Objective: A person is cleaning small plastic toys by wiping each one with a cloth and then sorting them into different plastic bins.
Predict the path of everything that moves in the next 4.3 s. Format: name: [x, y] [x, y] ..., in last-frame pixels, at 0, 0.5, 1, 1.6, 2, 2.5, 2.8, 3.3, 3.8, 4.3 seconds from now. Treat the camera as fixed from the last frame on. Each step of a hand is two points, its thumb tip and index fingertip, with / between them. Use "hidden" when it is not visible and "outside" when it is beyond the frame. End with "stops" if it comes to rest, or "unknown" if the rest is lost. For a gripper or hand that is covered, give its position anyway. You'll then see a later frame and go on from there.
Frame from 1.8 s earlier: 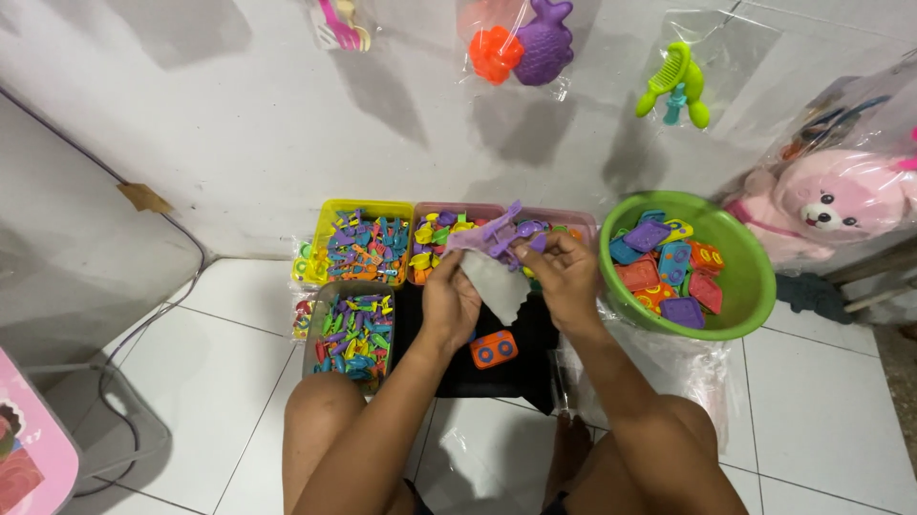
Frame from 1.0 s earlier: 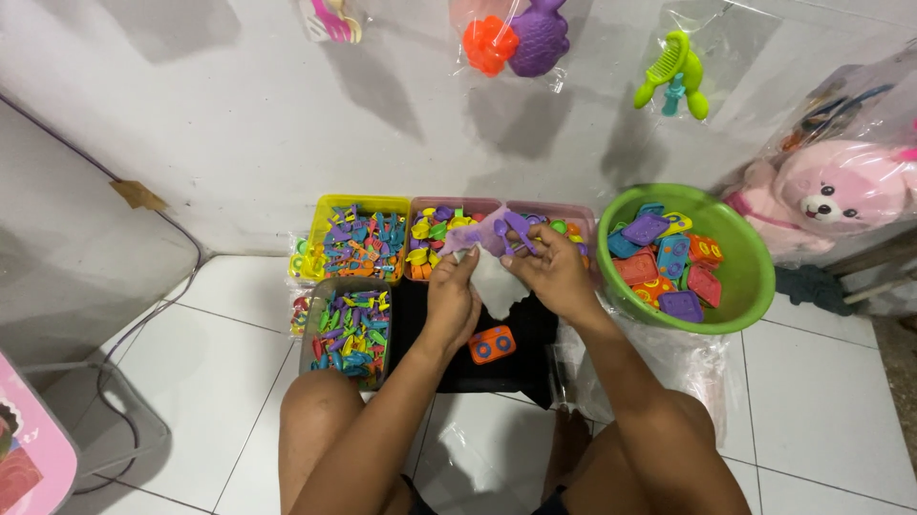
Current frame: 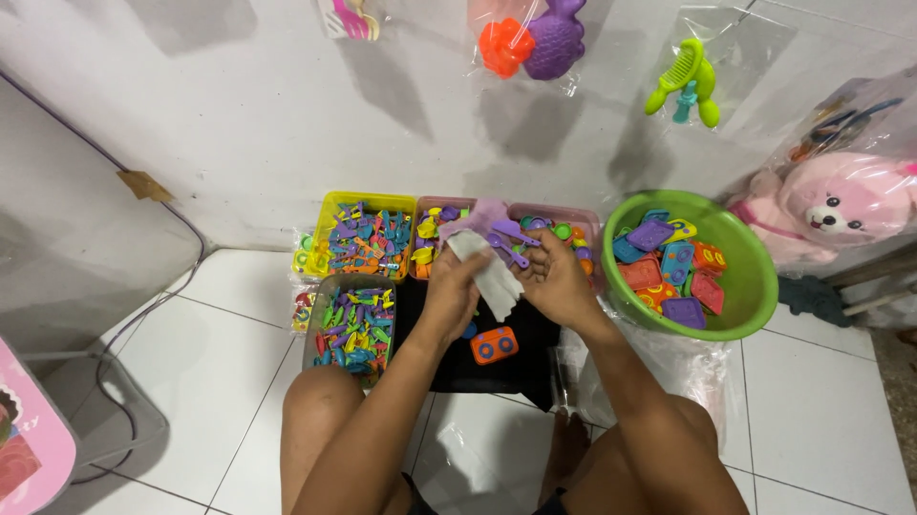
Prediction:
purple and white cloth: [483, 253] [485, 252] [470, 270] [486, 261] [487, 267] [482, 265] [484, 267] [487, 263] [498, 257] [497, 269]
purple toy utensil set: [510, 242] [505, 239] [496, 257] [512, 259] [513, 263] [508, 263] [505, 262] [508, 256] [516, 261] [521, 266]
left hand: [471, 247]/[477, 238] [439, 225]/[483, 231] [439, 249]/[461, 238] [502, 268]/[493, 254] [494, 269]/[502, 268] [489, 261]/[494, 262] [485, 261]/[485, 269] [490, 248]/[492, 260] [463, 239]/[492, 239] [510, 271]/[498, 260]
right hand: [514, 276]/[516, 240] [519, 258]/[519, 249] [512, 266]/[512, 262] [522, 269]/[521, 265] [523, 269]/[522, 266] [524, 268]/[522, 265] [520, 269]/[520, 268] [527, 263]/[525, 262] [530, 269]/[534, 273] [529, 278]/[529, 278]

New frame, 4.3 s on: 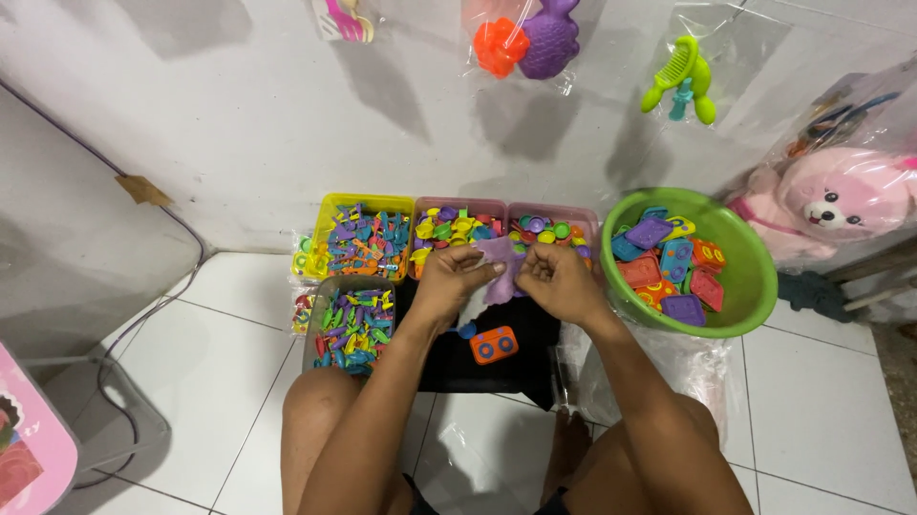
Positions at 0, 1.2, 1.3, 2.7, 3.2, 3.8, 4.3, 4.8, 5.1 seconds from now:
purple and white cloth: [493, 269] [474, 255] [453, 247] [259, 253] [259, 252] [258, 250] [269, 249] stops
purple toy utensil set: [517, 266] [513, 267] [523, 256] [504, 305] stops
left hand: [505, 271]/[494, 260] [467, 243]/[477, 244] [424, 223]/[434, 233] [277, 239]/[290, 243] [279, 241]/[294, 244] [280, 241]/[296, 243] [291, 241]/[306, 243] [291, 242]/[308, 244] [296, 241]/[313, 244]
right hand: [525, 277]/[526, 277] [529, 245]/[527, 249] [541, 238]/[542, 242] [348, 342]/[337, 335] [361, 316]/[360, 313] [346, 315]/[346, 314] [326, 323]/[330, 320] [364, 299]/[357, 293] [365, 316]/[360, 310]

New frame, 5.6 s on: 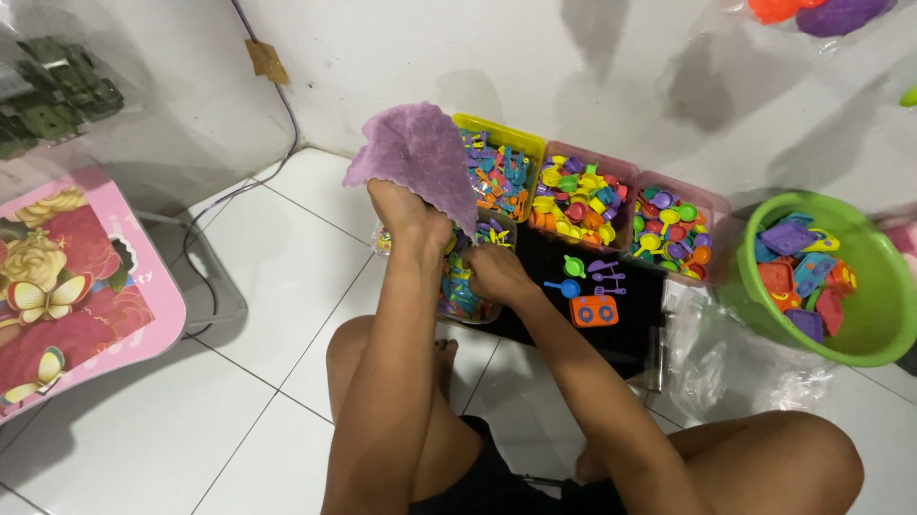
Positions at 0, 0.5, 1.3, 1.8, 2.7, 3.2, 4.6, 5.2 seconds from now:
purple and white cloth: [418, 160] [430, 167] [575, 340] [591, 338] [580, 329] [582, 325] [565, 318] [572, 320]
small yellow toy piece: hidden [499, 232] [595, 352] [611, 349] [597, 345] [595, 350] [583, 328] [585, 328]
left hand: [444, 161]/[463, 167] [453, 168]/[474, 175] [572, 307]/[597, 324] [586, 311]/[610, 330] [563, 301]/[587, 317] [559, 301]/[583, 315] [549, 303]/[567, 314] [538, 292]/[584, 295]
right hand: [473, 276]/[470, 273] [507, 228]/[509, 215] [597, 357]/[591, 360] [613, 358]/[603, 360] [607, 349]/[600, 351] [603, 352]/[596, 357] [580, 338]/[579, 339] [588, 341]/[576, 336]

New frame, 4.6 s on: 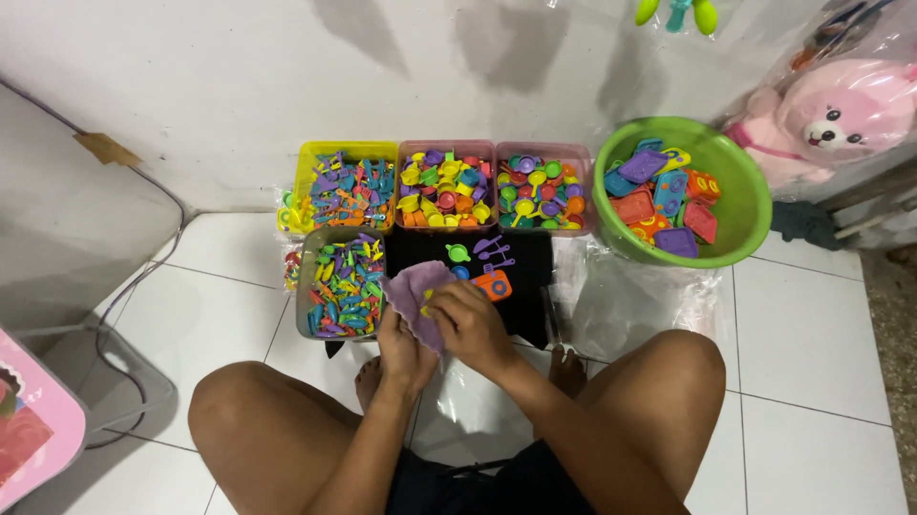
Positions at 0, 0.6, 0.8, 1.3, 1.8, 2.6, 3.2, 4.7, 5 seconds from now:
purple and white cloth: [415, 298] [415, 298] [414, 295] [294, 241] [237, 230] [187, 224] [231, 232] [207, 229] [217, 229]
small yellow toy piece: [427, 302] [431, 300] [421, 312] [504, 258] [499, 260] stops
left hand: [397, 290]/[414, 294] [372, 284]/[421, 271] [383, 279]/[417, 271] [229, 232]/[265, 215] [168, 225]/[198, 220] [119, 221]/[157, 203] [166, 228]/[204, 212] [141, 233]/[179, 214] [153, 233]/[189, 213]
right hand: [428, 312]/[427, 313] [434, 313]/[421, 312] [423, 324]/[415, 323] [509, 253]/[507, 249] [478, 243]/[459, 242] [334, 285]/[334, 280] [396, 304]/[400, 291] [338, 262]/[337, 256] [337, 260]/[341, 254]

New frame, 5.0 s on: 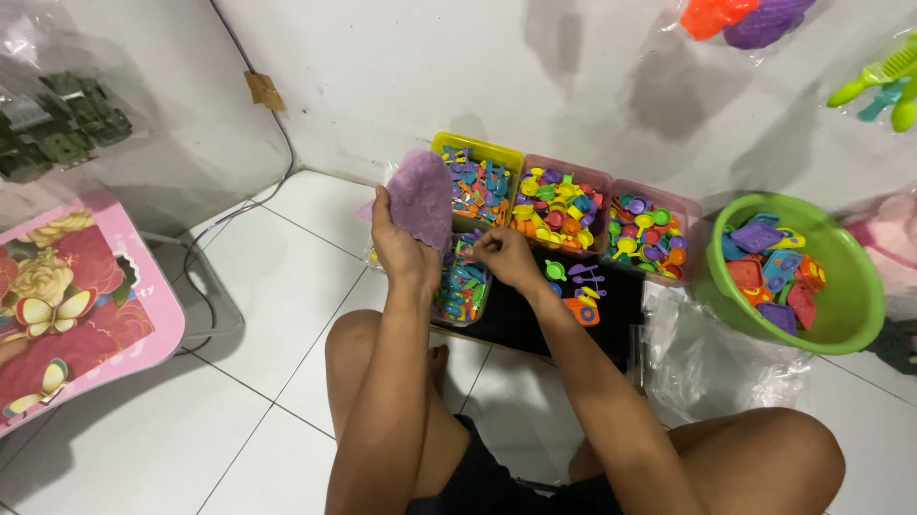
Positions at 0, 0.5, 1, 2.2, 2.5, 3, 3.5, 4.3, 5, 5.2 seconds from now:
purple and white cloth: [420, 197] [512, 259] [584, 325] [574, 327] [575, 326] [571, 327] [572, 327] [578, 333] stops
small coral-red toy piece: [471, 255] [529, 269] [591, 320] [595, 330] [593, 329] [592, 330] [596, 340] stops
left hand: [374, 185]/[400, 176] [479, 230]/[505, 230] [597, 311]/[602, 308] [552, 303]/[572, 312] [556, 304]/[576, 314] [554, 306]/[573, 315] [553, 307]/[572, 316] [559, 311]/[575, 320] [567, 310]/[585, 323] [566, 309]/[583, 322]
right hand: [470, 254]/[474, 251] [541, 258]/[543, 257] [590, 318]/[595, 312] [597, 334]/[582, 334] [594, 334]/[584, 332] [591, 331]/[589, 333] [595, 335]/[595, 342] [592, 340]/[593, 339] [601, 339]/[595, 343] [600, 338]/[595, 341]

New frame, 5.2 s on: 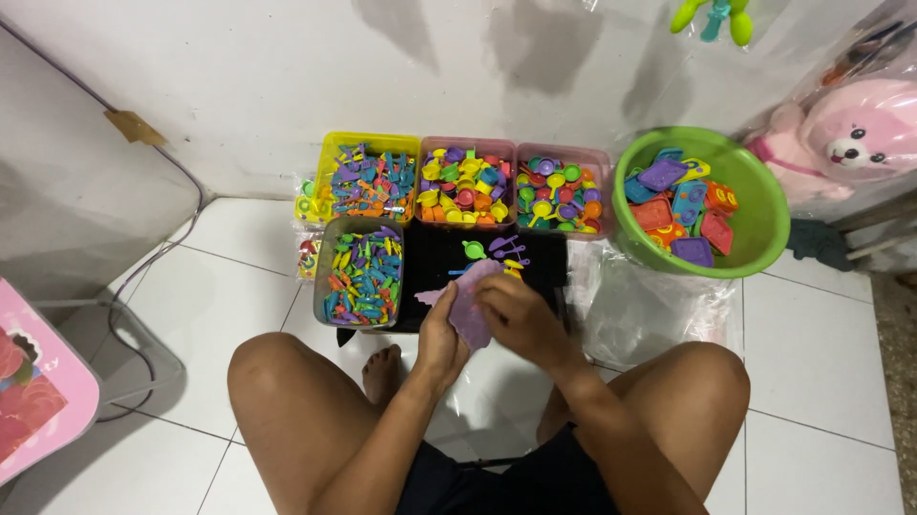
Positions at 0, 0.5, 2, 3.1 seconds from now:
purple and white cloth: [470, 300] [471, 298] [460, 291] [447, 282]
left hand: [450, 281]/[471, 289] [452, 283]/[475, 289] [437, 281]/[461, 282] [423, 267]/[448, 265]
right hand: [482, 303]/[477, 306] [475, 311]/[472, 317] [475, 308]/[474, 308] [489, 294]/[484, 280]

